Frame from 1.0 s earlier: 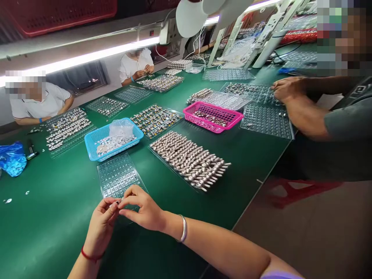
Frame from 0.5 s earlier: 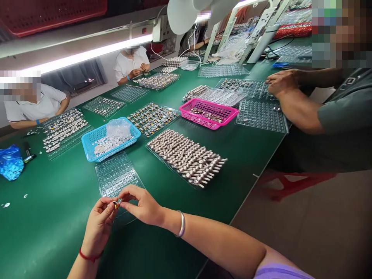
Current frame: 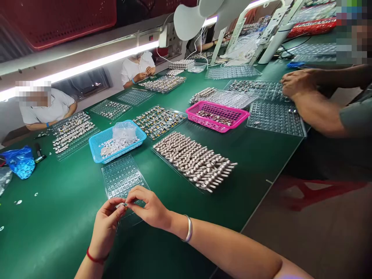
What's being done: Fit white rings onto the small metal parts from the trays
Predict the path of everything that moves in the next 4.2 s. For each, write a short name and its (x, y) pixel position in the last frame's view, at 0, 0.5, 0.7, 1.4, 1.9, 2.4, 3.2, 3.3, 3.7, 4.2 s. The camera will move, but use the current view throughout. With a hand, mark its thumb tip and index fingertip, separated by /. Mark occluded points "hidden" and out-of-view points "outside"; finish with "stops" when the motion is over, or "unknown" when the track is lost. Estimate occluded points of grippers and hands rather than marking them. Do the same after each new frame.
small metal earbud part with white ring: (122, 205) (122, 205) (122, 205) (122, 205) (121, 206) (123, 208) (122, 207) (122, 207) (105, 205) (38, 229)
left hand: (124, 206)/(122, 200) (126, 208)/(121, 201) (126, 208)/(121, 201) (124, 207)/(122, 202) (123, 207)/(120, 203) (125, 209)/(123, 204) (123, 208)/(122, 205) (123, 208)/(122, 205) (104, 204)/(103, 201) (80, 221)/(79, 221)
right hand: (129, 204)/(127, 206) (130, 203)/(127, 204) (131, 202)/(127, 204) (131, 204)/(127, 208) (131, 205)/(126, 208) (132, 203)/(126, 207) (129, 204)/(126, 208) (129, 203)/(126, 207) (131, 199)/(122, 193) (135, 202)/(135, 180)

